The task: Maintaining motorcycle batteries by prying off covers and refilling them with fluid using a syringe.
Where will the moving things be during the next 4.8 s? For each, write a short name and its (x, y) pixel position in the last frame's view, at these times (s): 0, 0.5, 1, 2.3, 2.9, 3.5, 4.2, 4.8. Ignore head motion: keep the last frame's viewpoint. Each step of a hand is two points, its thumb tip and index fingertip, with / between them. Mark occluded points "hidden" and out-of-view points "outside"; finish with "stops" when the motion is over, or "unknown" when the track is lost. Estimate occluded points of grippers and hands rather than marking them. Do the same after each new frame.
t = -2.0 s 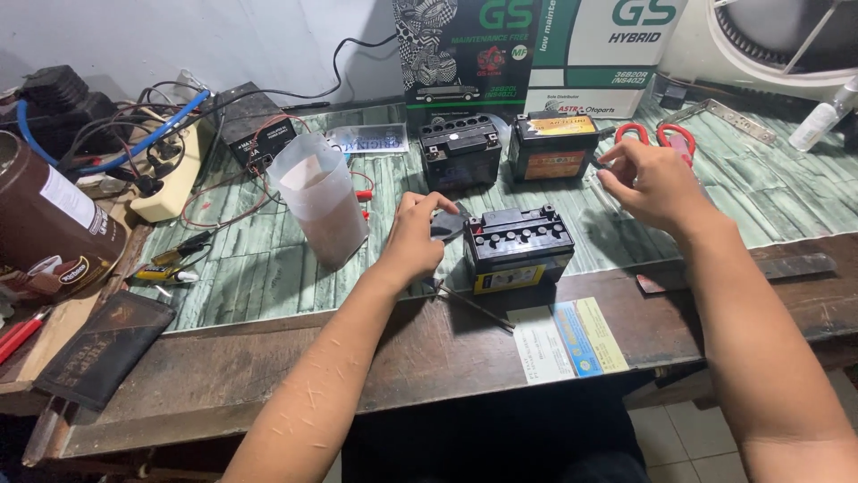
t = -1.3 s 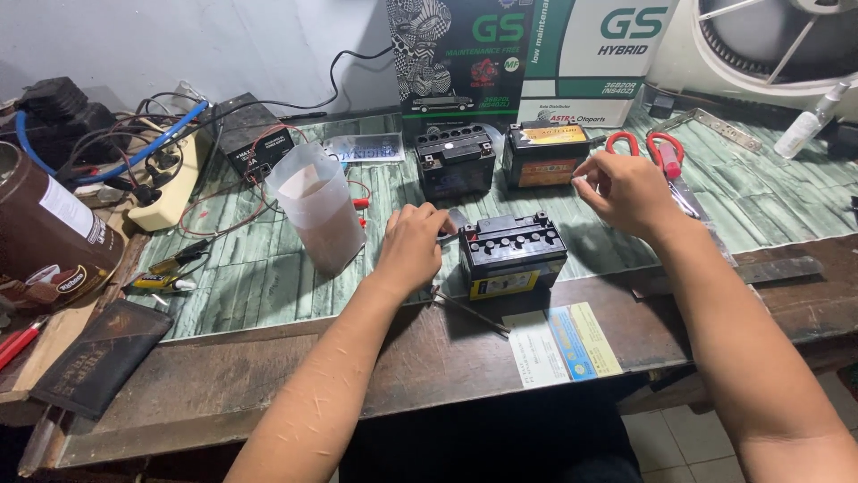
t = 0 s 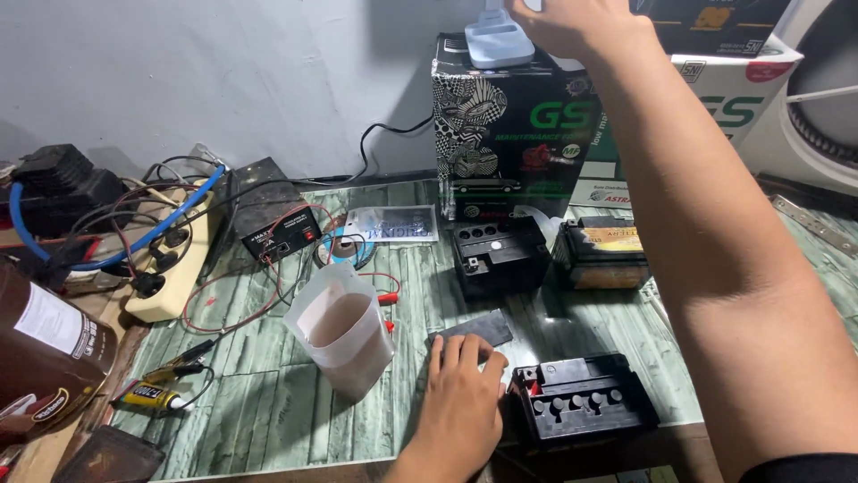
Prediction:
small black rubber cap: (615, 396) (615, 396) (615, 396) (625, 396) (640, 327) (609, 316) hidden hidden
left hand: (497, 389)/(500, 373) (499, 385)/(505, 360) (505, 361)/(510, 354) (541, 404)/(553, 399) (544, 405)/(551, 400) (558, 413)/(551, 400) (588, 405)/(599, 407) (581, 395)/(604, 383)

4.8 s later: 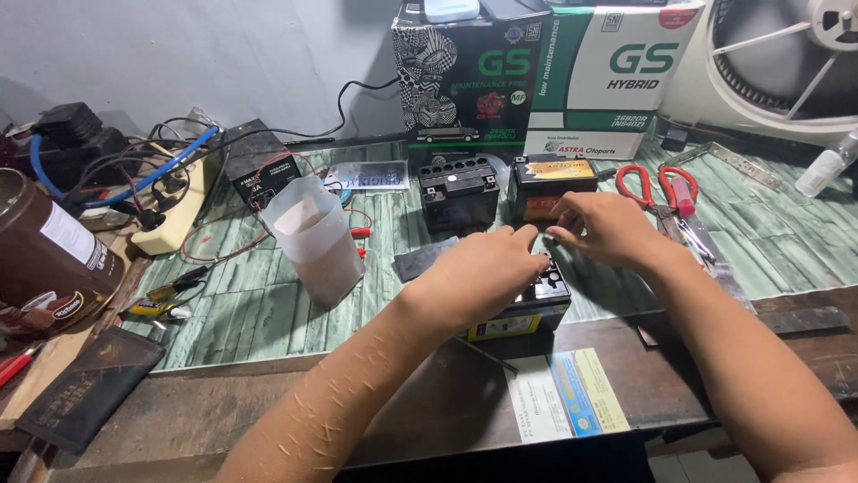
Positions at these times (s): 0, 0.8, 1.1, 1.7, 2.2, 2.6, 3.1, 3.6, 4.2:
small black rubber cap: hidden (523, 223) (537, 220) (582, 228) (568, 243) hidden hidden hidden hidden
left hand: (511, 280)/(529, 269) (516, 228)/(519, 193) (546, 214)/(539, 204) (549, 231)/(545, 235) (553, 247)/(553, 239) (551, 277)/(555, 278) (555, 272)/(556, 268) (556, 271)/(560, 267) (561, 270)/(555, 274)
right hand: (557, 234)/(557, 219) (532, 221)/(530, 212) (534, 218)/(535, 212) (586, 229)/(585, 219) (573, 245)/(575, 238) (574, 244)/(578, 227) (571, 237)/(578, 221) (572, 229)/(578, 220) (572, 227)/(582, 218)

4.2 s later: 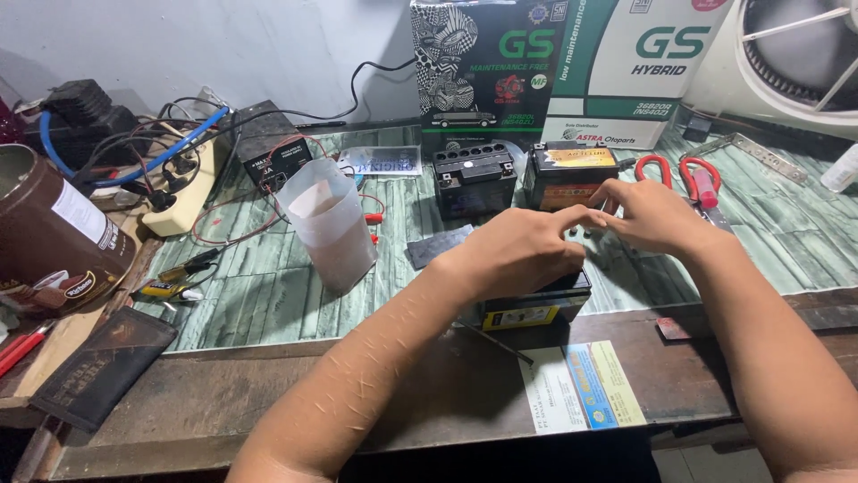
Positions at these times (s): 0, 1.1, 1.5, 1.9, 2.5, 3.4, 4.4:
small black rubber cap: hidden (574, 214) (579, 205) (606, 207) (597, 236) (603, 224) (603, 224)
small black rubber cap: hidden hidden hidden hidden hidden (530, 280) (523, 232)
left hand: (580, 260)/(573, 264) (566, 210)/(554, 212) (570, 206)/(567, 205) (557, 202)/(556, 186) (542, 196)/(545, 211) (521, 284)/(529, 284) (521, 240)/(522, 223)
right hand: (589, 216)/(599, 207) (578, 217)/(567, 212) (578, 210)/(578, 202) (603, 210)/(604, 205) (611, 238)/(603, 231) (607, 215)/(620, 193) (546, 232)/(543, 225)

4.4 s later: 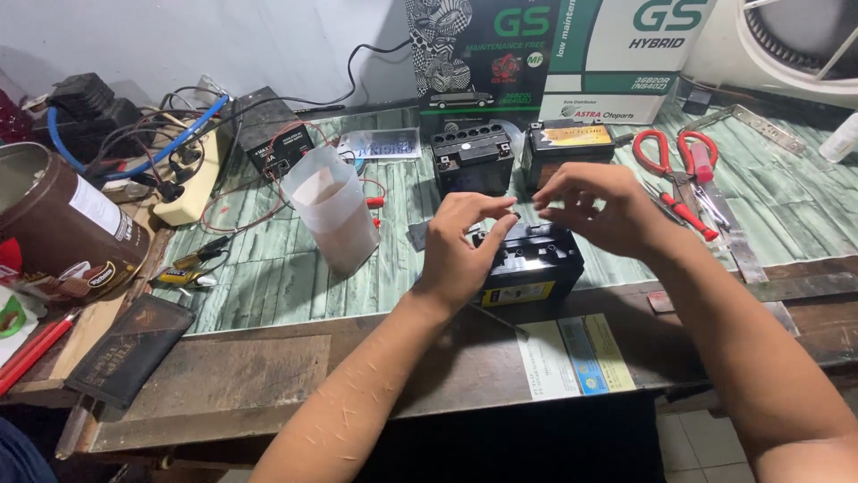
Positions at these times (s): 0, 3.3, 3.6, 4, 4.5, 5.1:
small black rubber cap: (517, 209) (603, 204) stops
left hand: (515, 217)/(516, 201) (523, 222)/(527, 224) (523, 224)/(525, 220) (496, 240)/(510, 235) (485, 249)/(502, 250) (541, 191)/(529, 203)

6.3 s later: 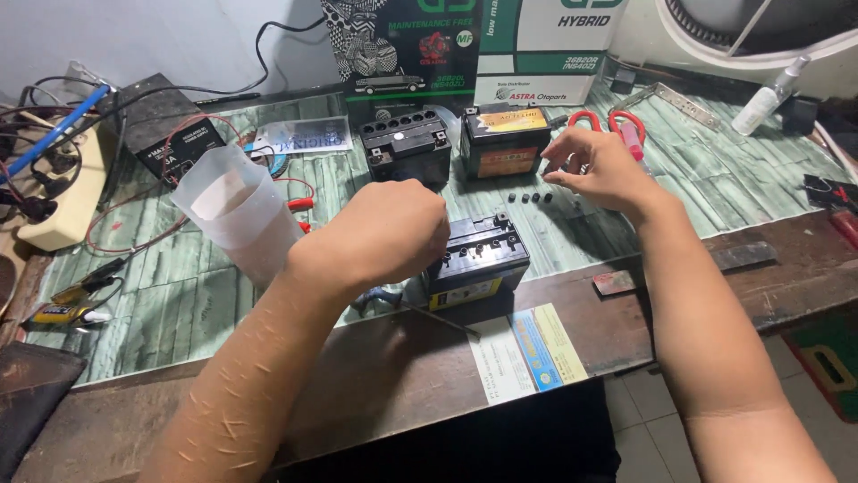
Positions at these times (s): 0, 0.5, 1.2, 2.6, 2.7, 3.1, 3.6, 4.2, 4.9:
small black rubber cap: (546, 174) (504, 187) hidden hidden hidden hidden hidden hidden (535, 198)
small black rubber cap: hidden hidden (434, 260) (439, 261) (440, 262) (459, 197) (501, 179) (493, 188) (548, 197)
left hand: (434, 244)/(430, 250) (432, 254)/(433, 255) (432, 257)/(437, 253) (434, 265)/(437, 253) (436, 270)/(439, 257) (458, 201)/(465, 194) (506, 170)/(497, 173) (457, 307)/(454, 196) unknown
right hand: (546, 178)/(544, 158) (510, 194)/(505, 182) (513, 200)/(506, 194) (514, 159)/(517, 160) (522, 151)/(526, 154) (515, 155)/(519, 160) (494, 185)/(499, 177) (497, 194)/(498, 185) (523, 153)/(549, 156)

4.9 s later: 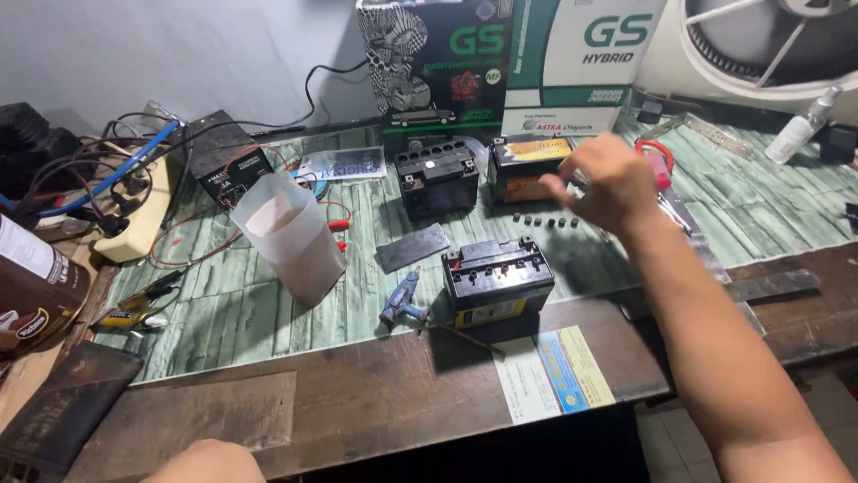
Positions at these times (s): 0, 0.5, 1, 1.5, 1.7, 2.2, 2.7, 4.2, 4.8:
thin clear plastic syringe: (599, 221) (599, 221) (599, 221) (585, 213) (585, 215) (594, 137) (558, 142) (487, 115) (506, 110)
right hand: (550, 181)/(575, 184) (621, 201)/(649, 204) (586, 217)/(591, 197) (594, 226)/(596, 224) (598, 227)/(606, 230) (607, 167)/(602, 177) (570, 221)/(571, 212) unknown

